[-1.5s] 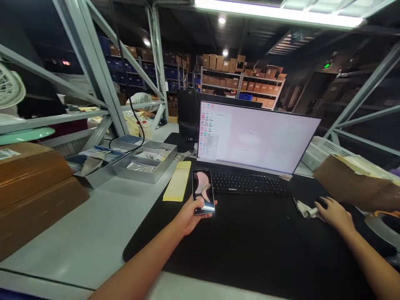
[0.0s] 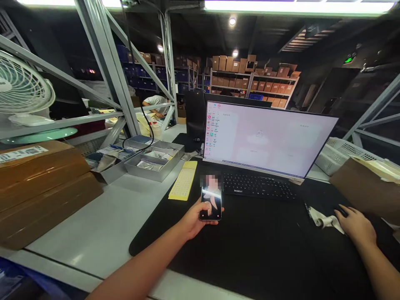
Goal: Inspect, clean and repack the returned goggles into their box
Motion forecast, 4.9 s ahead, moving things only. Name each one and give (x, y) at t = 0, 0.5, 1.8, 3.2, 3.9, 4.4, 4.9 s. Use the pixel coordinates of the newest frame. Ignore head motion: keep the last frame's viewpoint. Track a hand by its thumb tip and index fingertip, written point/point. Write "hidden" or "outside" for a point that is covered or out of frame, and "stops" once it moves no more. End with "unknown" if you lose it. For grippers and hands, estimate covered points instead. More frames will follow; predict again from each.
smartphone: (211, 198) (207, 195) (196, 191) (186, 184) (190, 184) stops
left hand: (212, 207)/(212, 201) (210, 207)/(210, 196) (191, 185)/(195, 183) (180, 185)/(187, 176) (189, 186)/(188, 177) (184, 185)/(191, 178) (184, 184)/(192, 177)
right hand: (336, 208)/(339, 206) (337, 208)/(341, 206) (338, 208)/(349, 206) (345, 211)/(348, 208) stops

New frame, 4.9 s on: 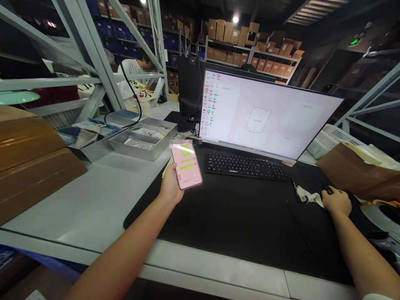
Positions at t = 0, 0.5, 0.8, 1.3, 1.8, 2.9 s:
smartphone: (186, 165) (187, 166) (187, 165) (187, 166) (189, 167) (201, 167)
left hand: (177, 163)/(187, 157) (178, 164)/(186, 158) (187, 164)/(185, 158) (181, 165)/(187, 158) (183, 164)/(187, 158) (197, 176)/(201, 162)
right hand: (325, 189)/(329, 187) (325, 189)/(329, 187) (325, 189)/(329, 187) (325, 189)/(329, 187) (325, 189)/(329, 187) (332, 188)/(337, 182)

